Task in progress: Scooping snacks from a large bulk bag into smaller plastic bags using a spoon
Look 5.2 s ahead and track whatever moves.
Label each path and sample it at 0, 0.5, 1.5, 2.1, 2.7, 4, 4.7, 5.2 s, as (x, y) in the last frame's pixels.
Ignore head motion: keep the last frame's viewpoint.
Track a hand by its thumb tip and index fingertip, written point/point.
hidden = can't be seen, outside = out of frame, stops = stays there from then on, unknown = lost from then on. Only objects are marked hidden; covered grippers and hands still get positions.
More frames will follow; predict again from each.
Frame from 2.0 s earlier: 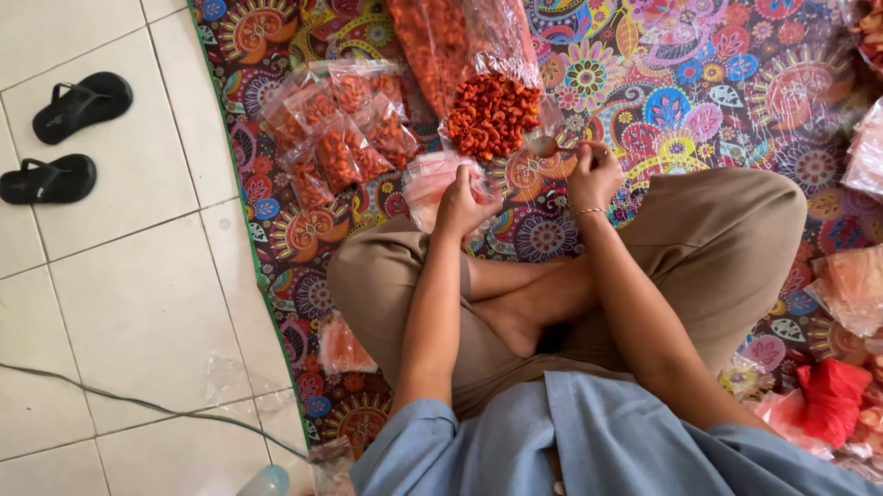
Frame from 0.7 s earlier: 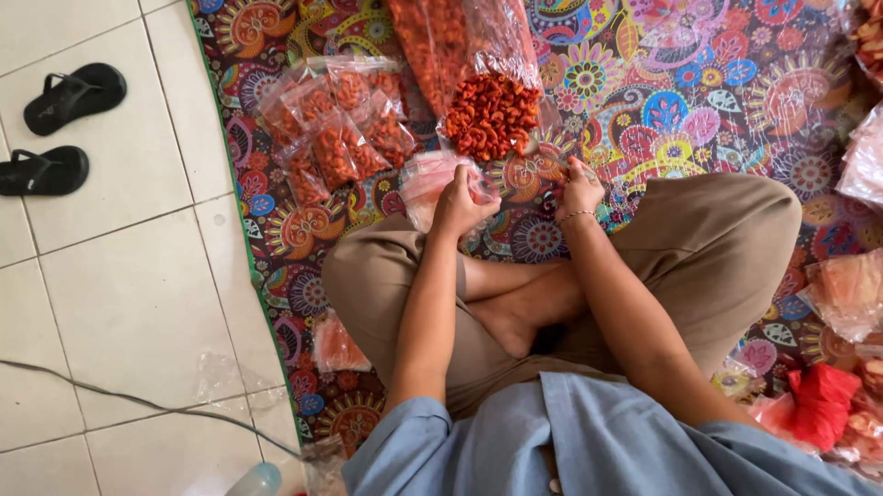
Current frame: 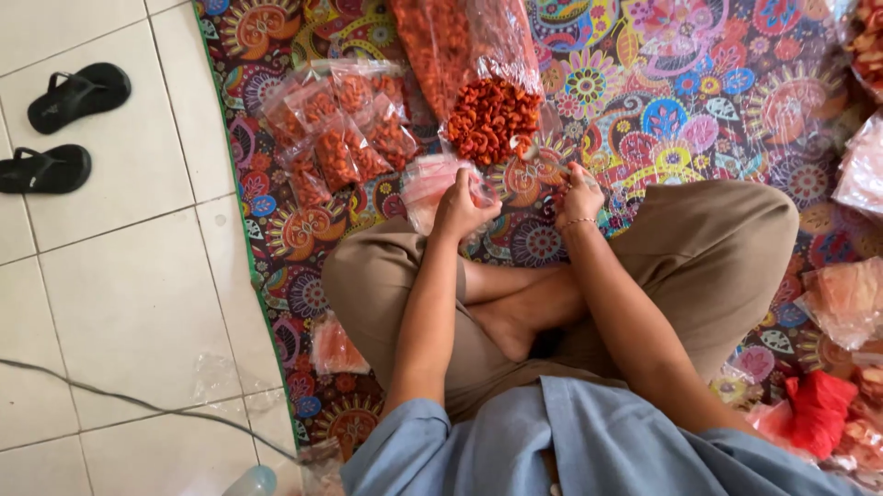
metal spoon: (564, 169) (535, 175) (558, 167) (559, 164) (555, 165) (534, 165) (545, 164) (546, 162)
right hand: (579, 164)/(574, 163) (558, 174)/(550, 175) (561, 167)/(559, 161) (568, 166)/(563, 162) (570, 160)/(562, 158) (550, 170)/(548, 169) (559, 168)/(556, 165) (568, 167)/(560, 164)

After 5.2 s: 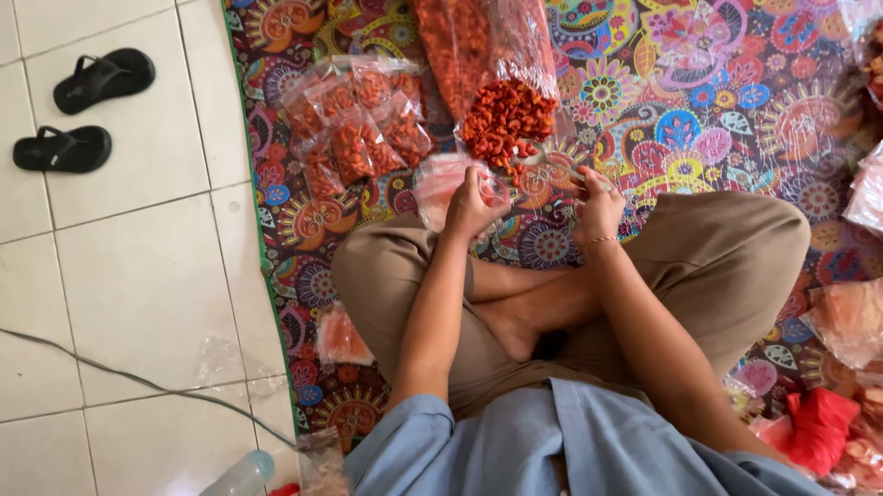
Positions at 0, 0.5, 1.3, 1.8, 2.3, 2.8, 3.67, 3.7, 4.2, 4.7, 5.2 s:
metal spoon: (567, 168) (573, 174) (567, 168) (553, 177) (547, 163) (562, 192) (540, 161) (539, 162) (545, 182) (550, 178) (537, 183)
small clear zip bag: (491, 194) (485, 196) (493, 212) (497, 215) (497, 206) (483, 206) (494, 202) (495, 201) (489, 196) (492, 197) (519, 191)
left hand: (517, 206)/(488, 180) (508, 204)/(486, 182) (514, 212)/(499, 191) (516, 212)/(503, 192) (515, 207)/(498, 184) (497, 196)/(483, 175) (512, 205)/(493, 180) (511, 205)/(492, 180) (506, 201)/(487, 178) (509, 204)/(490, 181) (546, 187)/(514, 165)
right hand: (589, 174)/(580, 171) (599, 159)/(593, 162) (584, 158)/(589, 162) (570, 163)/(571, 165) (579, 148)/(576, 154) (584, 170)/(576, 174) (563, 143)/(562, 147) (562, 142)/(562, 146) (549, 204)/(550, 195) (546, 198)/(549, 200) (531, 192)/(527, 172)

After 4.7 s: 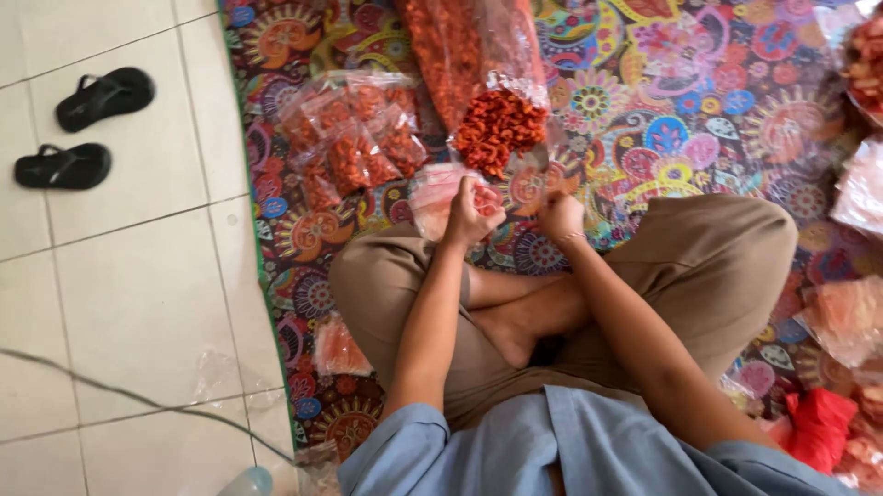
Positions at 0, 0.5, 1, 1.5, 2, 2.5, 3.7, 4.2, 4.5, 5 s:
small clear zip bag: (486, 203) (512, 196) (503, 162) (499, 160) (505, 170) (507, 172) (510, 215) stops
left hand: (502, 210)/(483, 188) (538, 192)/(506, 171) (515, 185)/(499, 166) (506, 175)/(493, 165) (506, 183)/(498, 170) (506, 188)/(497, 171) (506, 195)/(503, 187) stops
right hand: (540, 204)/(542, 206) (524, 197)/(520, 177) (505, 172)/(506, 165) (508, 183)/(509, 173) (509, 183)/(515, 177) (518, 171)/(520, 159) (513, 192)/(514, 187) stops

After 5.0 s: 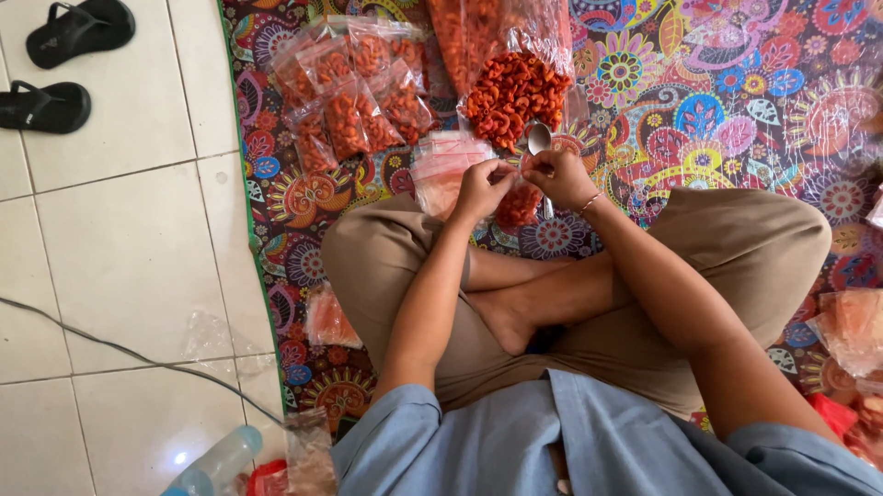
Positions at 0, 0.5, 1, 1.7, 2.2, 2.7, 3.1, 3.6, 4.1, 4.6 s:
right hand: (524, 176)/(526, 171) (531, 175)/(533, 169) (538, 174)/(540, 172) (534, 177)/(536, 174) (528, 180)/(532, 175) (528, 183)/(532, 181) (526, 181)/(535, 181) (537, 178)/(543, 177) (549, 177)/(555, 176) (534, 180)/(542, 182)

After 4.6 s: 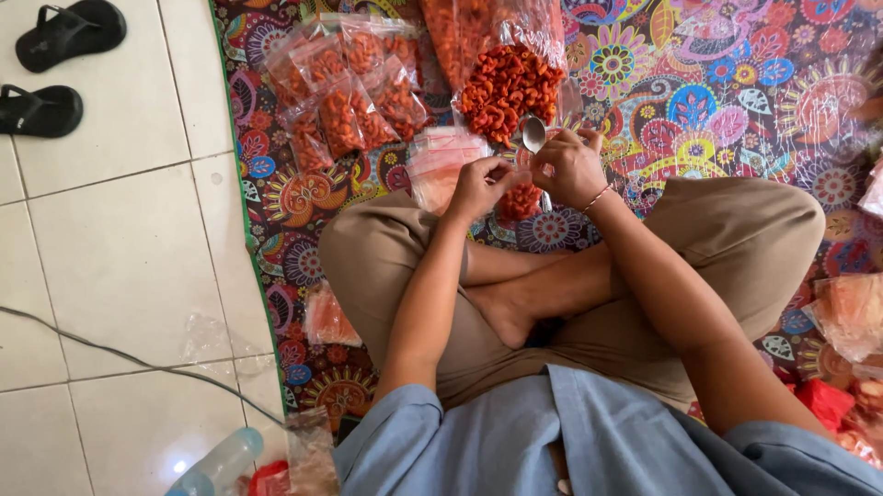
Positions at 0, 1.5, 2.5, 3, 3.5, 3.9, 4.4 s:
left hand: (523, 178)/(517, 176) (512, 179)/(511, 180) (501, 172)/(498, 174) (499, 175)/(496, 175) (515, 177)/(509, 179) (512, 176)/(510, 175) (520, 177)/(518, 176)

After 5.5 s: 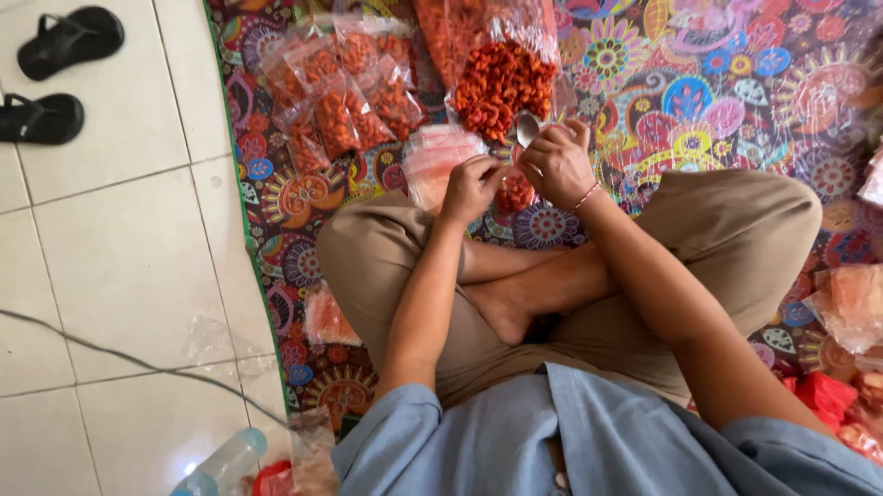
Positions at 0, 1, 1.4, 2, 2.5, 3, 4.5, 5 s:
metal spoon: (537, 156) (537, 156) (537, 156) (537, 156) (537, 156) (537, 156) (535, 152) (550, 126)
small clear zip bag: (515, 187) (510, 183) (511, 183) (514, 156) (394, 124) (318, 60) stops
small clear zip bag: hidden hidden hidden hidden hidden hidden (486, 158) (457, 150)
left hand: (510, 167)/(507, 166) (502, 163)/(502, 163) (502, 163)/(503, 165) (514, 170)/(494, 149) (395, 117)/(388, 123) (445, 157)/(434, 146) (502, 169)/(480, 132) (471, 163)/(447, 111)
right hand: (520, 158)/(525, 161) (517, 161)/(520, 155) (513, 155)/(520, 157) (539, 133)/(538, 134) (539, 138)/(538, 132) (519, 165)/(520, 155) (521, 144)/(522, 141) (554, 141)/(563, 142)

